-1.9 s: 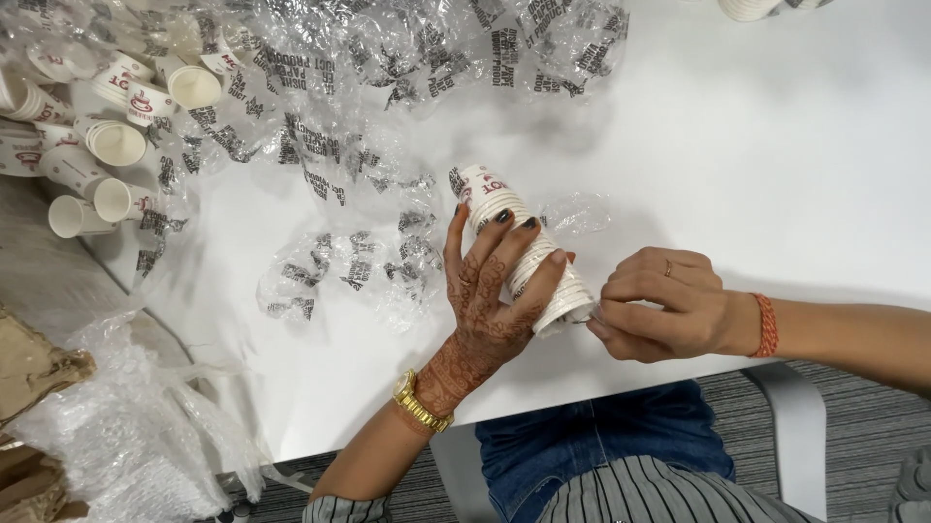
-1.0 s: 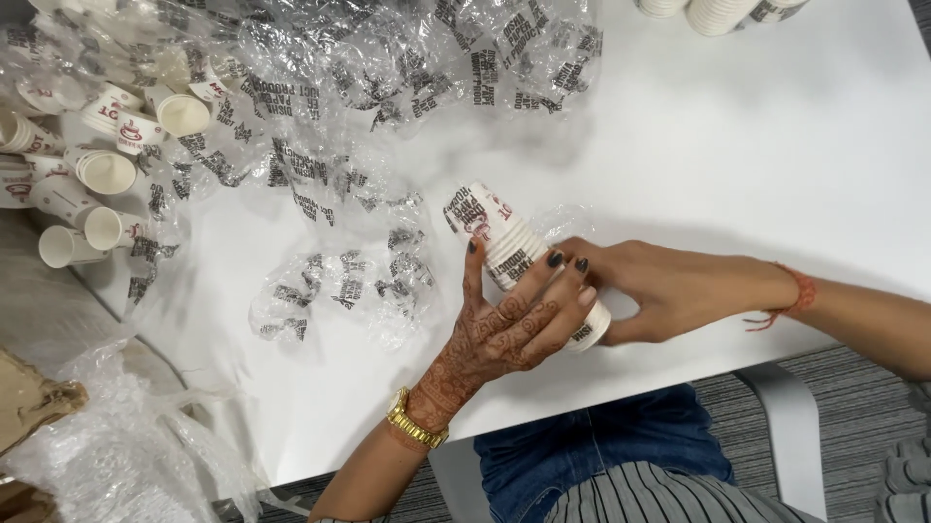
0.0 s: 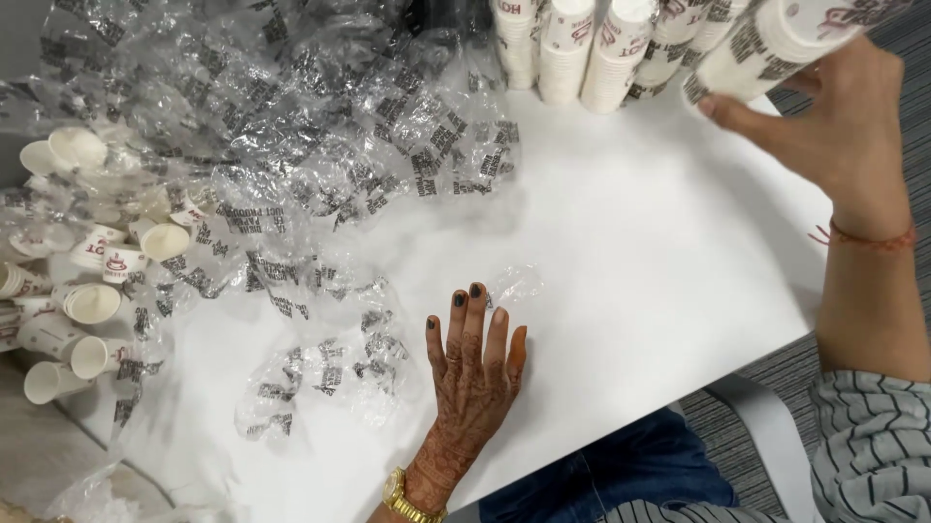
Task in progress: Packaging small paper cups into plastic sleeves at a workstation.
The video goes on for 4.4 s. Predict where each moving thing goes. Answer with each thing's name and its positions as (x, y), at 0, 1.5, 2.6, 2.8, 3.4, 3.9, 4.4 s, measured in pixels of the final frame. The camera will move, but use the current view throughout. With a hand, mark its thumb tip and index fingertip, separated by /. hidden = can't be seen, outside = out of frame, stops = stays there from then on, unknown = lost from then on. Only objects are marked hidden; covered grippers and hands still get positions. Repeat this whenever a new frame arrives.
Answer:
sleeved stack of paper cups: (771, 46) (682, 95) stops
left hand: (518, 330)/(499, 310) (516, 333)/(510, 288) outside outside (129, 233)/(35, 253) (139, 236)/(48, 235) (28, 249)/(9, 250)

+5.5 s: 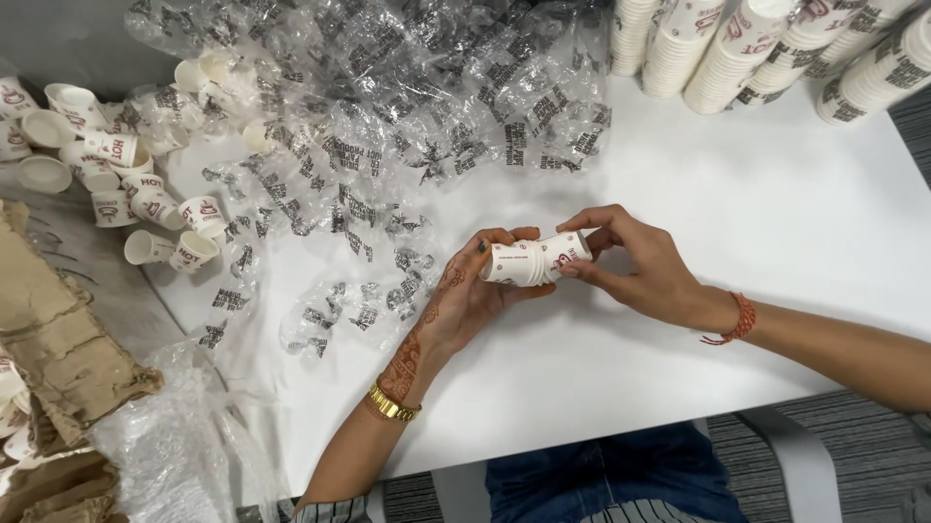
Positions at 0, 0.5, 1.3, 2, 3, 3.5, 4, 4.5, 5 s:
bunch of paper cups: (518, 263) (476, 240) (493, 260) (501, 271) (530, 282) (505, 268) (580, 298) (589, 318) (568, 298)
white printed paper cup: (567, 251) (594, 220) (559, 295) (559, 295) hidden hidden hidden hidden hidden
white printed paper cup: hidden (515, 220) (579, 238) (557, 291) hidden hidden hidden hidden hidden
white printed paper cup: hidden hidden hidden hidden hidden (579, 235) (579, 215) (572, 233) (591, 224)
left hand: (485, 245)/(512, 242) (437, 225)/(468, 221) (458, 247)/(490, 239) (462, 259)/(496, 249) (532, 308)/(527, 254) (524, 296)/(503, 243) (585, 331)/(578, 279) (598, 344)/(594, 289) (592, 332)/(567, 270)
right hand: (569, 273)/(572, 225) (588, 246)/(600, 207) (594, 260)/(598, 217) (575, 298)/(584, 234) (566, 325)/(564, 240) (586, 265)/(598, 213) (593, 230)/(595, 199) (576, 269)/(572, 215) (577, 256)/(595, 198)

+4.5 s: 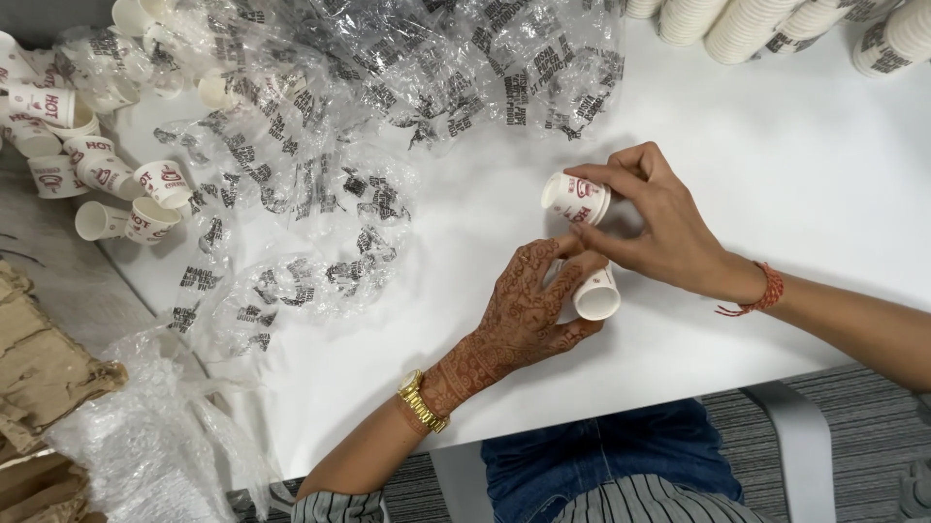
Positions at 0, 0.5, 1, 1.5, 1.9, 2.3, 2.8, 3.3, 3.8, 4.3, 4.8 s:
bunch of paper cups: (594, 291) (571, 270) (563, 278) (563, 278) hidden hidden hidden hidden hidden hidden hidden
white printed paper cup: (576, 198) (599, 189) (568, 218) (601, 257) (562, 274) (563, 272) (563, 269) (563, 269) hidden hidden hidden
white printed paper cup: hidden hidden hidden (504, 211) (513, 235) (560, 275) (585, 338) (574, 333) (567, 275) (548, 292) (554, 294)
left hand: (601, 317)/(600, 259) (596, 305)/(570, 239) (538, 245)/(542, 231) (474, 223)/(493, 217) (476, 227)/(499, 229) (531, 276)/(536, 269) (549, 274)/(553, 246) (540, 264)/(551, 247) (531, 273)/(550, 234) (479, 233)/(472, 205) (190, 158)/(71, 151)
right hand: (579, 237)/(576, 177) (583, 224)/(605, 159) (578, 248)/(566, 190) (598, 277)/(601, 220) (571, 302)/(559, 253) (573, 305)/(573, 239) (576, 312)/(572, 302) (575, 342)/(558, 356) (569, 320)/(552, 295) (566, 311)/(551, 271) (563, 311)/(552, 275)

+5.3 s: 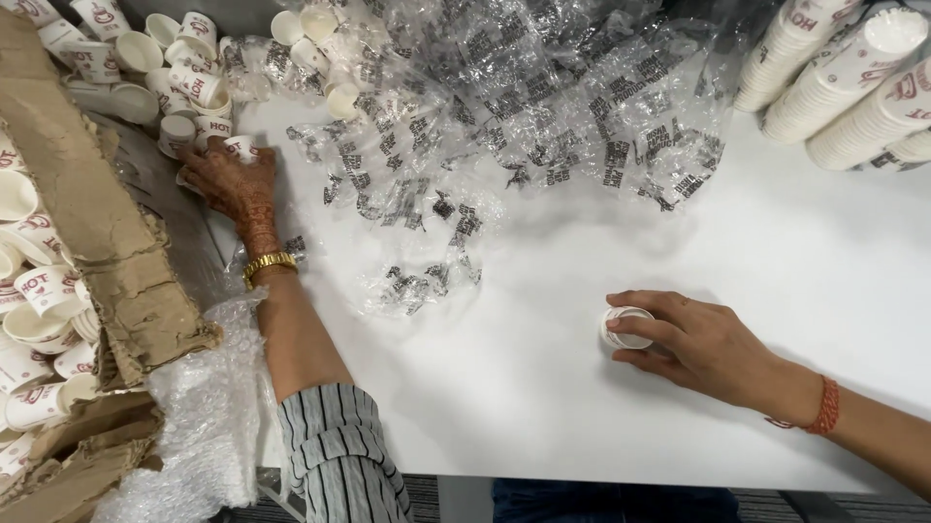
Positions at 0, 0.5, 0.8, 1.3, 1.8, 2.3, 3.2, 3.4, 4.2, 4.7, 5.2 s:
bunch of paper cups: (218, 157) (150, 122) (151, 113) (255, 95) (587, 269) (550, 283) (543, 268) (571, 262) (567, 270) (551, 262) (594, 310)
white printed paper cup: hidden hidden hidden hidden (659, 283) (660, 335) (613, 346) (613, 346) (613, 346) (613, 346) hidden
white printed paper cup: hidden hidden hidden hidden (576, 292) (542, 306) (558, 288) (584, 279) (602, 288) (649, 340) (607, 340)
left hand: (270, 147)/(223, 141) (168, 102)/(153, 117) (174, 97)/(156, 111) (252, 107)/(249, 90) (587, 229)/(610, 235) (561, 250)/(573, 247) (520, 246)/(529, 243) (540, 249)/(551, 247) (556, 282)/(548, 258) (542, 271)/(537, 240) (588, 316)/(557, 279)
right hand: (622, 360)/(618, 322) (621, 353)/(616, 316) (618, 349)/(613, 310) (611, 343)/(606, 294) (639, 330)/(634, 266) (632, 356)/(651, 313) (605, 403)/(584, 333) (607, 381)/(587, 304) (603, 391)/(597, 312) (645, 367)/(674, 340) (611, 368)/(627, 305)

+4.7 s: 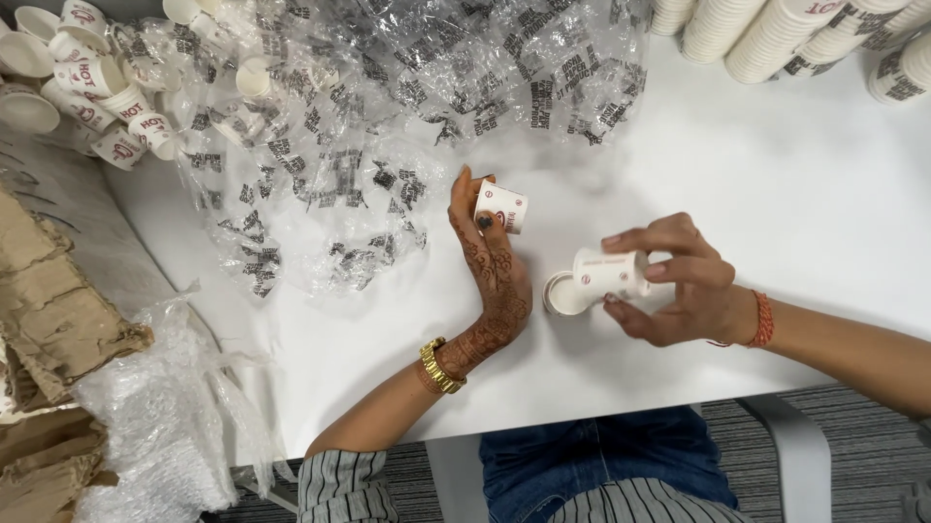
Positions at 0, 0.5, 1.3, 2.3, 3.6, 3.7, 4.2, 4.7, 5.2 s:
bunch of paper cups: (500, 208) (550, 252) (564, 244) (549, 244) stops
white printed paper cup: (608, 275) (569, 280) hidden hidden hidden hidden hidden hidden hidden
bunch of paper cups: hidden hidden hidden outside outside outside outside (543, 173) (513, 148)
white printed paper cup: hidden hidden hidden hidden hidden hidden hidden (584, 144) (626, 142)
left hand: (492, 218)/(484, 186) (544, 260)/(509, 225) (573, 258)/(549, 211) outside outside outside outside (541, 186)/(552, 134) (520, 150)/(533, 100)
right hand: (607, 302)/(632, 272) (576, 308)/(584, 242) (575, 288)/(567, 215) (559, 279)/(550, 216) (563, 277)/(553, 218) (563, 274)/(553, 217) (562, 280)/(565, 189) (615, 204)/(617, 130) (618, 190)/(629, 148)

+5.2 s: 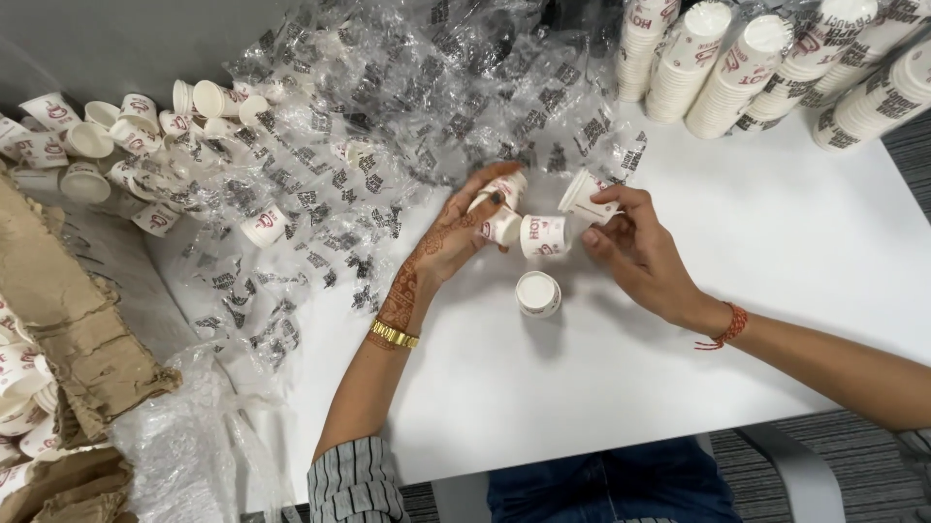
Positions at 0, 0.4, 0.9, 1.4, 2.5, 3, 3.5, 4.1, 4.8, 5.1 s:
bunch of paper cups: (498, 208) (484, 194) (475, 192) (458, 193) (448, 195) (433, 203) (431, 206) (451, 210) (517, 279) (521, 285)
white printed paper cup: (592, 196) (606, 211) (611, 202) (610, 203) (605, 220) (603, 229) (552, 279) (522, 281) hidden hidden
white printed paper cup: hidden hidden hidden hidden (462, 188) (463, 195) (458, 224) stops
left hand: (503, 209)/(512, 168) (491, 189)/(464, 143) (496, 194)/(451, 162) (480, 196)/(442, 176) (431, 201)/(426, 173) (434, 202)/(418, 192) (427, 207)/(402, 200) (447, 223)/(433, 188) (542, 285)/(515, 268) (572, 300)/(519, 277)
right hand: (591, 238)/(596, 201) (589, 236)/(607, 187) (597, 222)/(618, 180) (587, 224)/(612, 181) (582, 237)/(604, 194) (580, 247)/(605, 204) (553, 312)/(571, 273) (552, 295)/(542, 253) (550, 287)/(536, 247) (562, 282)/(548, 241)

